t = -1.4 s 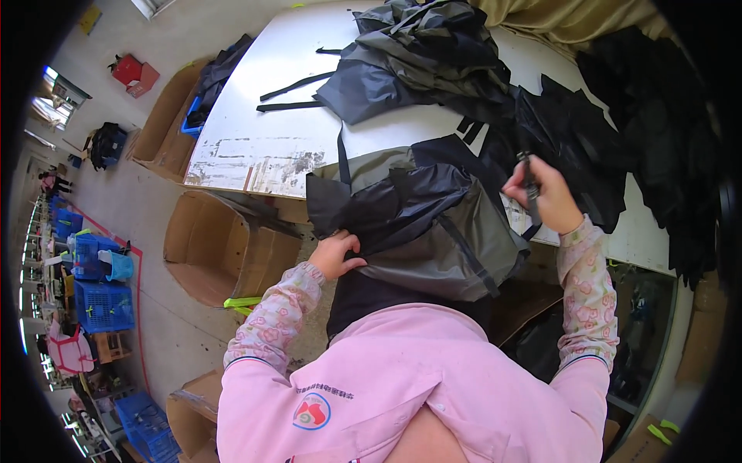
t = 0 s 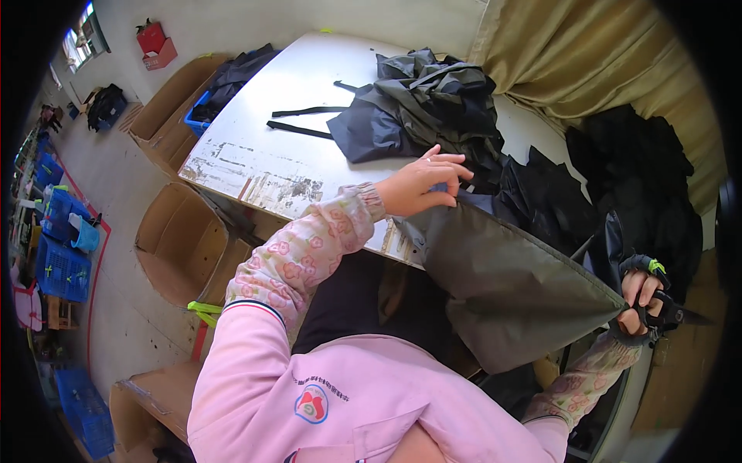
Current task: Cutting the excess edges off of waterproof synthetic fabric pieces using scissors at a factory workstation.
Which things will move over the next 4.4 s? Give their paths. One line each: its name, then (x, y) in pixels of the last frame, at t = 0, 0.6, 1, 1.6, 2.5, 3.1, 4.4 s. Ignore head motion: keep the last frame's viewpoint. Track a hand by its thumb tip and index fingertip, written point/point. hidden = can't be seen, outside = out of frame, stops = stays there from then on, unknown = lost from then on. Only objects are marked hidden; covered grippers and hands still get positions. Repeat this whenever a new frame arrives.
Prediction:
black scissors: (667, 313) (550, 255) (534, 226) (439, 278) (460, 282) (461, 283) (518, 236)
olive and black fabric piece: (516, 284) (429, 283) (406, 215) (388, 207) (380, 214) (378, 215) (390, 225)
left hand: (452, 205)/(449, 195) (368, 242)/(371, 231) (400, 193)/(408, 159) (400, 271)/(405, 262) (413, 267)/(419, 261) (413, 272)/(417, 266) (317, 239)/(331, 218)
right hand: (617, 323)/(642, 303) (523, 270)/(535, 259) (511, 232)/(522, 229) (424, 283)/(443, 273) (453, 306)/(478, 285) (453, 307)/(479, 289) (489, 249)/(496, 246)

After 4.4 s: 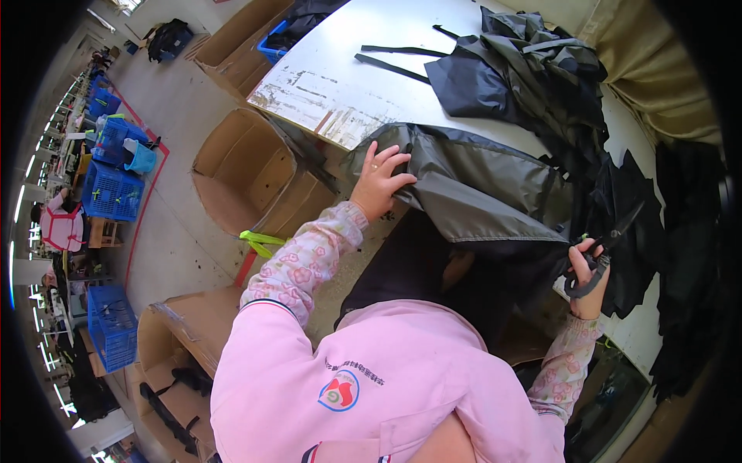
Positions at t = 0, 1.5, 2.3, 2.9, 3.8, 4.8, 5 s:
black scissors: (605, 248) (571, 106) (605, 288) (577, 282) (610, 242) (480, 134) (526, 131)
olive and black fabric piece: (481, 194) (263, 183) stops
olive and black fabric piece: hidden (544, 62) (519, 284) (521, 298) (484, 221) (464, 223) (472, 210)
left hand: (396, 191)/(417, 172) (294, 177)/(287, 162) (497, 211)/(502, 195) (485, 282)/(488, 259) (478, 117)/(468, 107) (418, 245)/(411, 238) (397, 224)/(390, 219)
right hand: (574, 251)/(581, 250) (570, 111)/(581, 103) (589, 284)/(594, 286) (573, 274)/(588, 263) (595, 238)/(597, 245) (496, 152)/(492, 140) (523, 145)/(526, 131)

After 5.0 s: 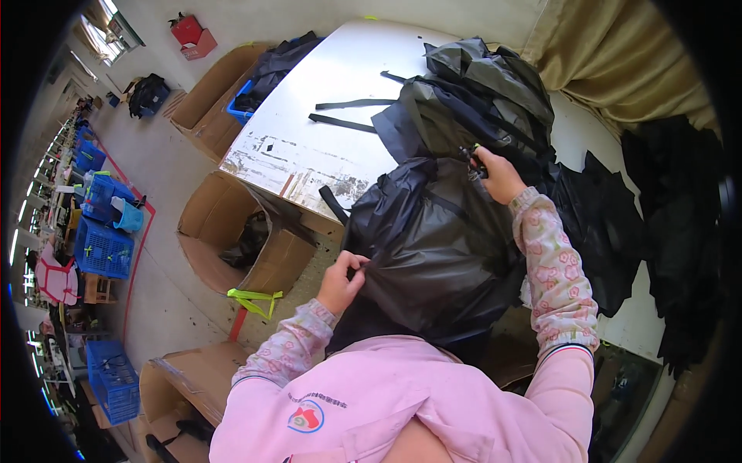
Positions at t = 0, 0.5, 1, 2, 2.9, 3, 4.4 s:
black scissors: (475, 163) (421, 172) (523, 224) (531, 287) (527, 301) (526, 300) (565, 224)
olive and black fabric piece: (431, 249) (417, 263) (398, 262) (437, 296) (441, 303) (440, 303) (432, 250)
left hand: (364, 272)/(357, 269) (347, 272)/(340, 269) (344, 190)/(341, 184) (468, 293)/(478, 285) (473, 306)/(483, 298) (472, 306)/(482, 298) (390, 176)/(394, 171)
right hand: (474, 177)/(476, 163) (435, 189)/(431, 177) (500, 252)/(512, 243) (524, 319)/(546, 288) (531, 323)/(550, 307) (531, 323)/(549, 307) (554, 230)/(563, 224)

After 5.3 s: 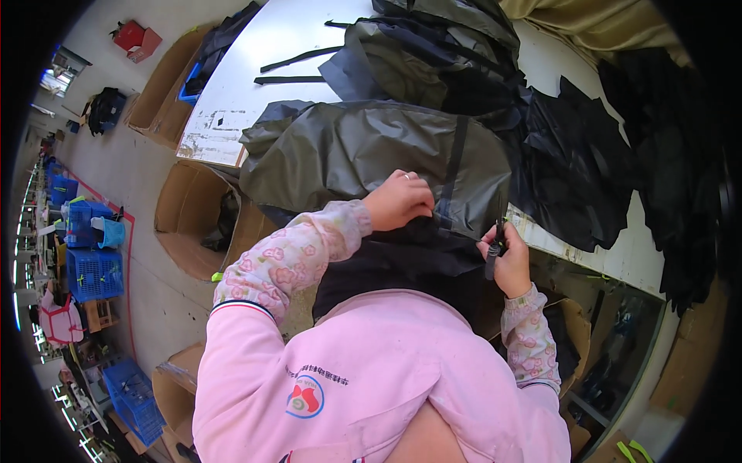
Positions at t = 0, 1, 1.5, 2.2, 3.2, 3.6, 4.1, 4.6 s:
black scissors: (497, 241) (504, 230) (499, 234) (501, 236) (504, 227) (519, 148) (491, 93) (555, 59)
olive and black fabric piece: (377, 168) (370, 171) (371, 170) (373, 171) (383, 178) (207, 192) (164, 203) (164, 203)
olive and black fabric piece: (423, 67) (423, 67) (423, 67) (423, 67) (423, 67) (423, 67) (416, 62) (420, 133)
left hand: (428, 215)/(426, 209) (447, 222)/(453, 211) (449, 227)/(453, 220) (451, 232)/(456, 226) (312, 216)/(318, 219) (112, 220)/(114, 215) (160, 197)/(140, 201) (415, 152)/(430, 128)
right hand: (481, 245)/(492, 236) (503, 259)/(528, 236) (508, 254)/(526, 241) (506, 256)/(525, 239) (490, 236)/(498, 232) (492, 161)/(503, 159) (485, 102)/(493, 93) (497, 109)/(510, 92)

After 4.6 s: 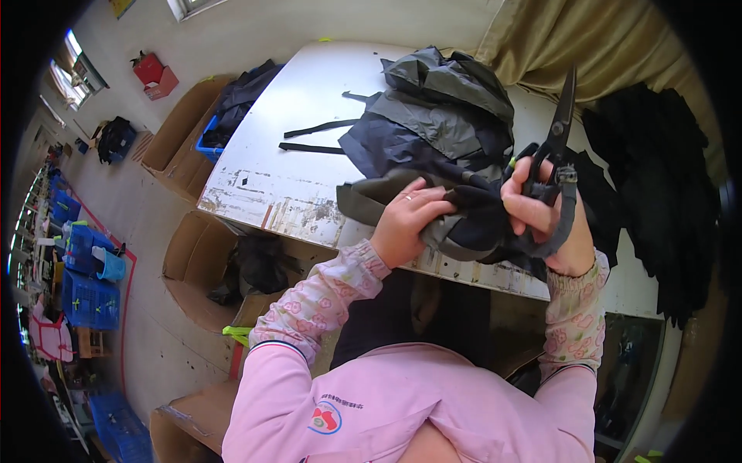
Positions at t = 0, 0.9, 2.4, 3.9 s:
black scissors: (553, 156) (526, 220) (539, 238) (443, 236)
olive and black fabric piece: (446, 214) (394, 244) (423, 244) (404, 269)
left hand: (437, 227)/(451, 207) (293, 182)/(316, 188) (347, 206)/(335, 200) (384, 260)/(374, 241)
right hand: (511, 200)/(519, 184) (505, 233)/(514, 225) (520, 254)/(530, 248) (456, 252)/(462, 231)

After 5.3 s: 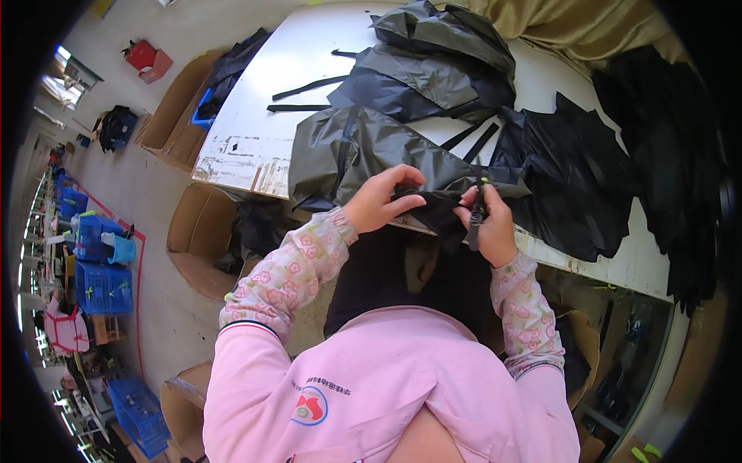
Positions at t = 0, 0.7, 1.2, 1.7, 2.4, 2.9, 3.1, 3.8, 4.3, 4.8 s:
black scissors: (478, 206) (514, 224) (511, 162) (501, 66) (489, 290) (541, 299) (545, 271) (516, 270) (513, 264) (534, 238)
olive and black fabric piece: (394, 162) (400, 173) (239, 206) (256, 229) (256, 229) (256, 229) (256, 229) (256, 229) (256, 229) hidden
olive and black fabric piece: (446, 37) (446, 37) (446, 37) (446, 33) (435, 212) (437, 238) (416, 249) (426, 256) stops
left hand: (421, 200)/(421, 188) (311, 215)/(312, 208) (154, 259)/(150, 262) (203, 220)/(200, 218) (415, 158)/(403, 131) (309, 211)/(305, 201) (313, 204)/(308, 188) (353, 274)/(358, 259) (350, 255)/(343, 248) (354, 232)/(352, 221)
right hand: (459, 211)/(470, 199) (504, 231)/(509, 225) (490, 172)/(501, 166) (498, 75)/(506, 68) (474, 310)/(484, 287) (535, 314)/(539, 302) (531, 278)/(541, 269) (501, 279)/(510, 264) (502, 271)/(507, 266) (518, 251)/(524, 244)

